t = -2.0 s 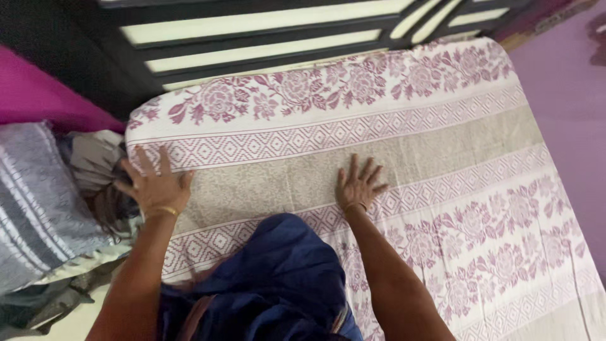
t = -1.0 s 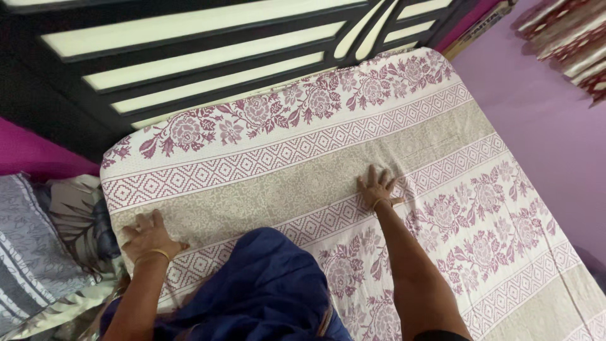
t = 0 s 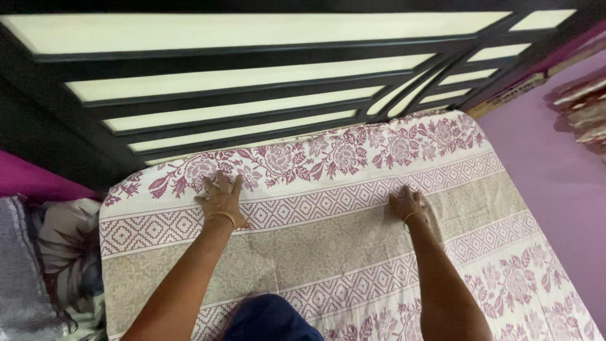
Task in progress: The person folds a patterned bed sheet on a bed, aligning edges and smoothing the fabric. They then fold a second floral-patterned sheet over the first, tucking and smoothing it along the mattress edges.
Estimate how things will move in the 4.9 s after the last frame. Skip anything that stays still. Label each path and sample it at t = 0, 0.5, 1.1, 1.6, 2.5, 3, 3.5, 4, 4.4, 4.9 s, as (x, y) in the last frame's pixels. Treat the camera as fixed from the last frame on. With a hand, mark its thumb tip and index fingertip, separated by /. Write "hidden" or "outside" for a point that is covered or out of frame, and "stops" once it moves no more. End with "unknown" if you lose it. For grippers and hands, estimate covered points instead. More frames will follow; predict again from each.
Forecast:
pink and beige floral bed sheet: (341, 246) (326, 235) (324, 230) (325, 230) (315, 224) (297, 225) (294, 225) (275, 223) (272, 221) (248, 222)
left hand: (249, 226)/(238, 173) (254, 205)/(240, 153) (259, 178)/(264, 149) (258, 179)/(265, 148) (200, 206)/(174, 169) (207, 205)/(179, 163) (204, 204)/(181, 164) (153, 189)/(144, 188) (163, 197)/(128, 196) (175, 283)/(144, 276)
right hand: (388, 192)/(403, 183) (342, 151)/(346, 136) (351, 135)/(367, 128) (338, 160)/(331, 140) (319, 159)/(336, 132) (315, 154)/(334, 129) (235, 180)/(241, 154) (243, 177)/(251, 149) (251, 172)/(257, 145) (231, 176)/(239, 144)

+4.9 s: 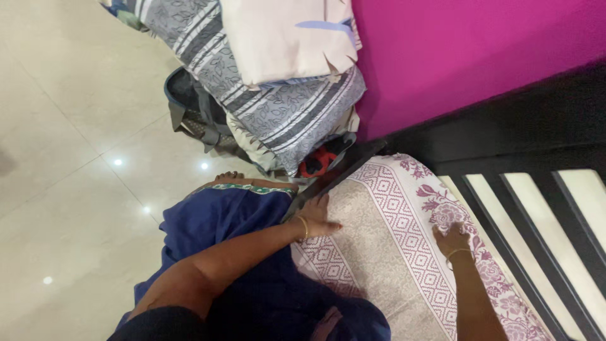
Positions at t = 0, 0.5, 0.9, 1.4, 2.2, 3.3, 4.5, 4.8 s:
pink and beige floral bed sheet: (407, 260) (403, 262) (394, 251) (393, 251) (399, 250) (397, 248) (417, 262) (418, 257)
left hand: (340, 227)/(325, 193) (349, 226)/(328, 201) (357, 219)/(338, 188) (356, 214)/(347, 189) (358, 211)/(343, 187) (356, 216)/(344, 184) (322, 252)/(307, 219) (317, 255)/(317, 240)
right hand: (429, 221)/(458, 213) (368, 188)/(375, 174) (362, 180)/(363, 172) (372, 171)/(377, 163) (380, 161)/(390, 168) (367, 173)/(374, 170) (308, 220)/(312, 219) (305, 225)/(308, 222)

